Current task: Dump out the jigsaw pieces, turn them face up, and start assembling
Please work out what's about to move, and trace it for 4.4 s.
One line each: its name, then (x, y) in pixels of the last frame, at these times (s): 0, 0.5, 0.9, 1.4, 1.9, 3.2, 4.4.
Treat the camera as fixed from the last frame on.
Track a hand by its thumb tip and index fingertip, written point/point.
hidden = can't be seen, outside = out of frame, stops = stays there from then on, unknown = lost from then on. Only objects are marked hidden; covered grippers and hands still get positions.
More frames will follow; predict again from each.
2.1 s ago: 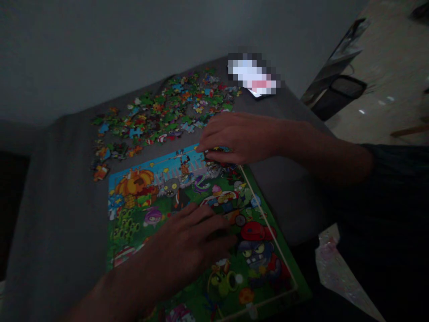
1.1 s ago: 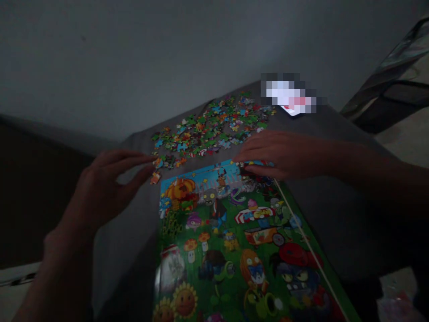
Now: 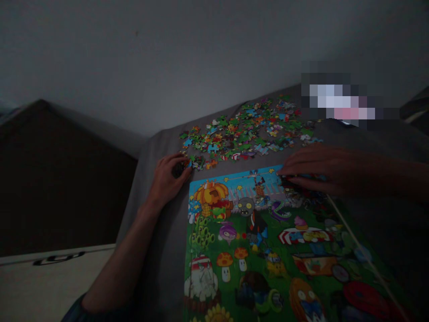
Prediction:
orange and blue jigsaw piece: (189, 165) (186, 163) (195, 179) (201, 189) stops
left hand: (190, 167)/(188, 161) (186, 164)/(186, 159) (188, 176)/(191, 179) (200, 190)/(201, 186) (200, 186)/(195, 173) (197, 176)/(195, 166) (239, 216)/(249, 208)

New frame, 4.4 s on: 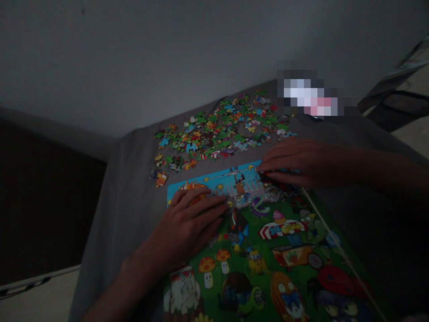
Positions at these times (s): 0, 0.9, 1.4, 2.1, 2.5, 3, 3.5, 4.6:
dark purple jigsaw piece: (154, 174) (154, 174) (154, 174) (155, 174) (146, 162) (231, 220) (276, 161) (291, 178)
left hand: (220, 219)/(230, 208) (205, 206)/(208, 191) (208, 204)/(206, 189) (153, 178)/(154, 170) (149, 172)/(144, 163) (226, 231)/(230, 213) (195, 213)/(205, 191) (188, 202)/(206, 189)
right hand: (273, 177)/(261, 176) (273, 177)/(261, 178) (275, 176)/(262, 178) (276, 174)/(263, 174) (272, 172)/(253, 164) (268, 238)/(229, 234) (290, 172)/(274, 170) (290, 180)/(291, 183)

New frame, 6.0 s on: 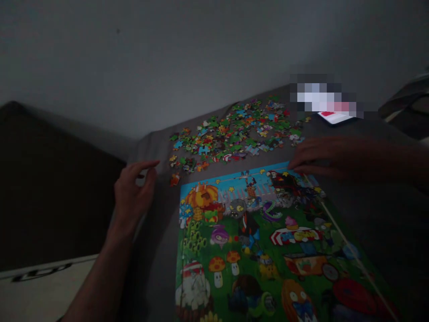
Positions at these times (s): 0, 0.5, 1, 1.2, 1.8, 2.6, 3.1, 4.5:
orange jigsaw piece with white stripe: (175, 180) (175, 181) (197, 185) (204, 190) (201, 191) (199, 191) (199, 193) (199, 195)
left hand: (155, 170)/(159, 164) (177, 185)/(174, 177) (195, 192)/(196, 181) (201, 196)/(204, 186) (197, 196)/(201, 187) (193, 192)/(197, 186) (174, 169)/(175, 158) (204, 200)/(209, 193)

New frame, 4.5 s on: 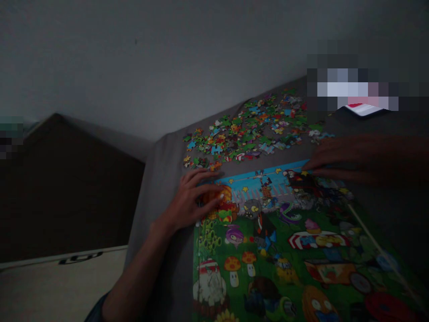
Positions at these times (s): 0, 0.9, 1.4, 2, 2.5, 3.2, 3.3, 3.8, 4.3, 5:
left hand: (218, 198)/(223, 191) (219, 201)/(218, 187) (222, 206)/(213, 189) (217, 202)/(217, 190) (217, 201)/(217, 190) (210, 194)/(211, 187) (209, 194)/(210, 187) (202, 190)/(208, 182) (205, 201)/(223, 186) (207, 191)/(211, 180)

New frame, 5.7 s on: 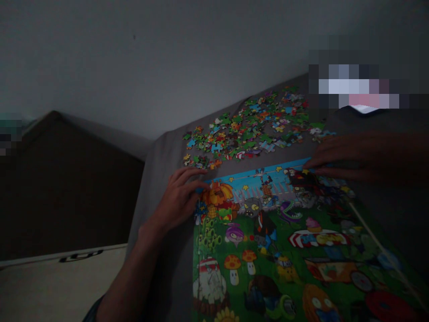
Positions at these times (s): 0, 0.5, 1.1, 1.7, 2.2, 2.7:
yellow and green jigsaw piece: (187, 157) (187, 157) (187, 157) (187, 157) (187, 161) (185, 168)
left hand: (193, 191)/(209, 189) (193, 191)/(212, 187) (198, 189)/(217, 185) (185, 175)/(193, 163) (190, 167)/(187, 155) (189, 178)/(185, 164)

